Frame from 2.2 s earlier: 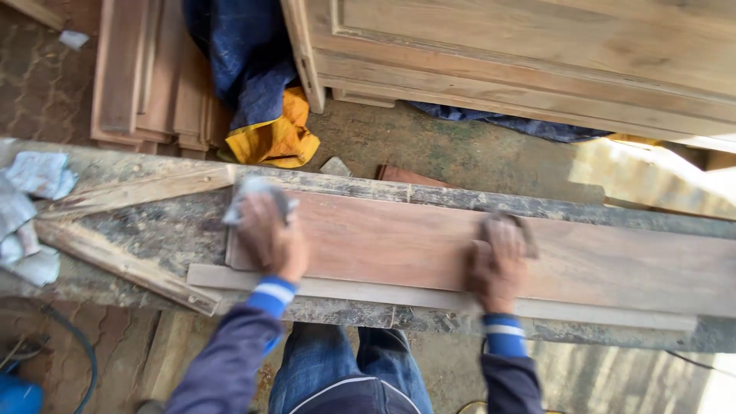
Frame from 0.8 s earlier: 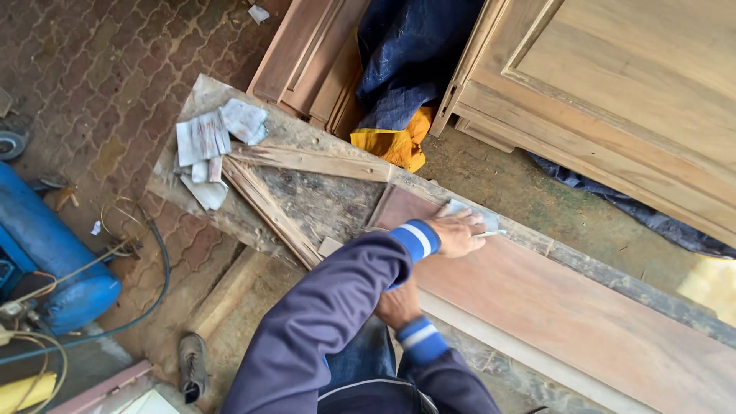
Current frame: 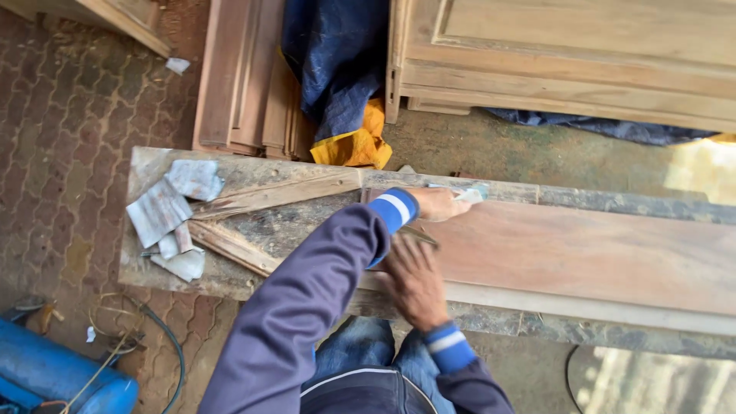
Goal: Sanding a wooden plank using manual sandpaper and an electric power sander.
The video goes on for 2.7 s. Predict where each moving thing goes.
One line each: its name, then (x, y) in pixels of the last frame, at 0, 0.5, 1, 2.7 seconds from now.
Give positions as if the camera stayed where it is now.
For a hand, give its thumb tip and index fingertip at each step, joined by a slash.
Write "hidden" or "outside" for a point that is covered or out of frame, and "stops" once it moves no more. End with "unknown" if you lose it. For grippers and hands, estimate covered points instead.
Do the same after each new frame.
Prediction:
light blue-grey sandpaper sheet: (462, 193) (436, 194) (449, 224) (413, 201)
dark brown sandpaper piece: (412, 243) (417, 276) (621, 284) (734, 260)
left hand: (469, 206)/(462, 204) (440, 205)/(435, 202) (467, 257)/(468, 222) (449, 208)/(425, 185)
right hand: (382, 275)/(384, 243) (393, 302)/(416, 269) (571, 287)/(607, 267) (684, 267)/(722, 254)

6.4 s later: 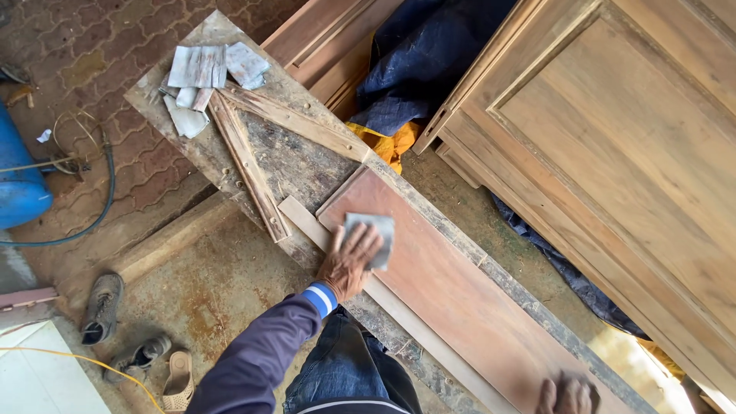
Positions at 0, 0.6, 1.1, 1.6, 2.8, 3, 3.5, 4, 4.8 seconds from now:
light blue-grey sandpaper sheet: (368, 240) (389, 296) (390, 279) (390, 287) (387, 281) (389, 286) (384, 275) (380, 290) (385, 280)
dark brown sandpaper piece: (575, 393) (386, 196) (454, 270) (428, 247) (453, 279) (445, 269) (417, 231) (404, 219) (432, 265)
left hand: (369, 263)/(375, 231) (374, 302)/(403, 287) (370, 306)/(399, 285) (374, 311)/(403, 289) (368, 311)/(397, 285) (370, 312)/(400, 287) (372, 307)/(401, 278) (371, 301)/(396, 281) (364, 301)/(395, 282)
right hand: (536, 371)/(558, 360) (354, 214)/(369, 184) (434, 285)/(443, 262) (404, 257)/(415, 230) (431, 292)/(440, 267) (422, 281)/(434, 255) (394, 249)/(404, 223) (375, 234)/(397, 208) (407, 278)/(425, 258)

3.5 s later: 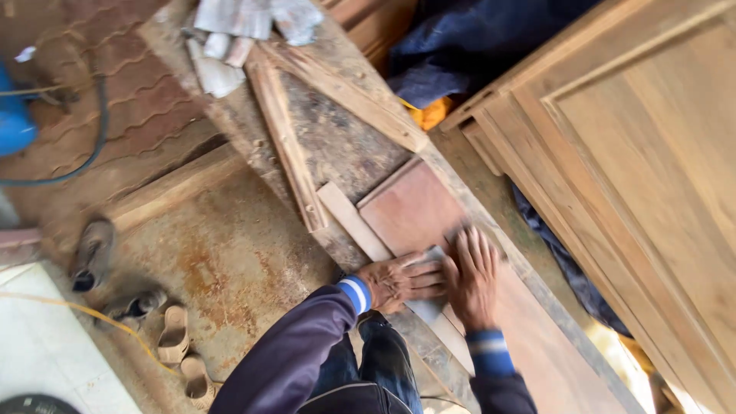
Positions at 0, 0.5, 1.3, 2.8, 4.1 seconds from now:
light blue-grey sandpaper sheet: (425, 284) (418, 298) (423, 288) (369, 206) (364, 206)
dark brown sandpaper piece: (476, 247) (464, 233) (477, 281) (414, 236) (429, 286)
left hand: (408, 315)/(445, 291) (406, 308)/(436, 292) (397, 305)/(434, 291) (371, 236)/(377, 199) (367, 230)/(373, 199)
right hand: (446, 261)/(462, 236) (430, 243)/(458, 219) (448, 291)/(470, 272) (390, 249)/(400, 227) (402, 297)/(414, 271)

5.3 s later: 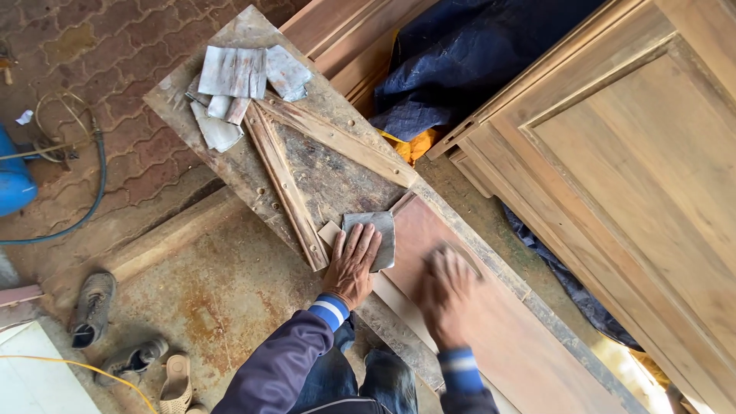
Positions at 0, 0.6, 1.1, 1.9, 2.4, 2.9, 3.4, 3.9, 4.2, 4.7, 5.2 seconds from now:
light blue-grey sandpaper sheet: (369, 240) (369, 240) (364, 231) (467, 270) (522, 335) (516, 313) (440, 252) (450, 272) (501, 312) (468, 267) (481, 307)
dark brown sandpaper piece: (453, 266) (444, 248) (525, 326) outside outside outside outside outside outside outside outside
left hand: (371, 266)/(377, 232) (370, 266)/(378, 230) (368, 260)/(374, 226) (483, 296)/(492, 279) (521, 344)/(531, 319) (535, 340)/(532, 308) (468, 268)/(464, 245) (472, 292)/(466, 265) (512, 332)/(514, 307) (478, 299)/(487, 268) (464, 336)/(497, 319)
right hand: (428, 276)/(439, 253) (420, 253)/(430, 231) (498, 328)/(513, 306) outside outside outside outside outside outside outside outside

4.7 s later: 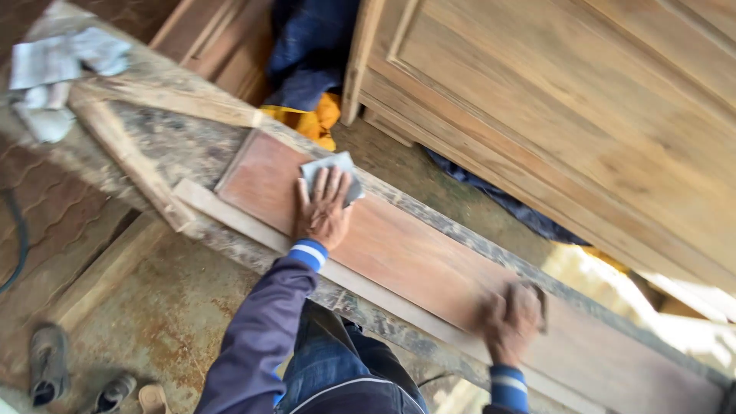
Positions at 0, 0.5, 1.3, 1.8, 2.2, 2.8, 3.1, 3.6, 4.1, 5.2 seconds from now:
light blue-grey sandpaper sheet: (331, 181) (354, 212) (352, 202) (353, 203) (356, 212) (452, 257) (447, 254) (449, 252) stops
dark brown sandpaper piece: (524, 307) (513, 305) (537, 336) (484, 346) (426, 316) (528, 313) (597, 338) (546, 314) (595, 340) outside
left hand: (353, 208)/(348, 175) (349, 244)/(370, 217) (347, 236)/(366, 209) (349, 237)/(368, 209) (353, 246)/(372, 221) (445, 287)/(468, 264) (440, 286)/(465, 262) (442, 283)/(467, 259) stops
right hand: (492, 299)/(511, 284) (486, 302)/(505, 287) (506, 314)/(527, 313) (456, 330)/(477, 324) (398, 320)/(426, 303) (496, 311)/(524, 298) (568, 331)/(588, 321) (520, 316)/(544, 299) (559, 332)/(585, 324) (646, 387)/(671, 396)

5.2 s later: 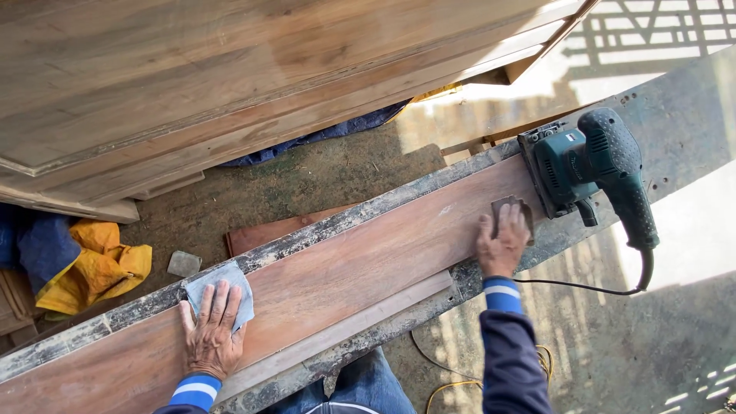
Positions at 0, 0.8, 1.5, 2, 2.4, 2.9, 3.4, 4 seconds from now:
light blue-grey sandpaper sheet: (220, 297) (220, 301) (215, 301) (218, 301) (215, 300) (211, 299) (205, 303) (205, 302)
dark brown sandpaper piece: (512, 220) (366, 244) (271, 292) (281, 283) (473, 205) (423, 210) (377, 261) (369, 290)
left hand: (246, 322)/(238, 289) (245, 326)/(238, 291) (240, 326)/(229, 290) (242, 328)/(232, 290) (241, 328)/(232, 287) (238, 328)/(228, 291) (233, 328)/(222, 298) (233, 322)/(221, 295)
right hand: (476, 218)/(497, 205) (333, 269)/(348, 235) (254, 322)/(255, 286) (277, 303)/(281, 267) (436, 201)/(456, 185) (396, 230)/(406, 204) (366, 281)/(375, 245) (352, 317)/(358, 278)

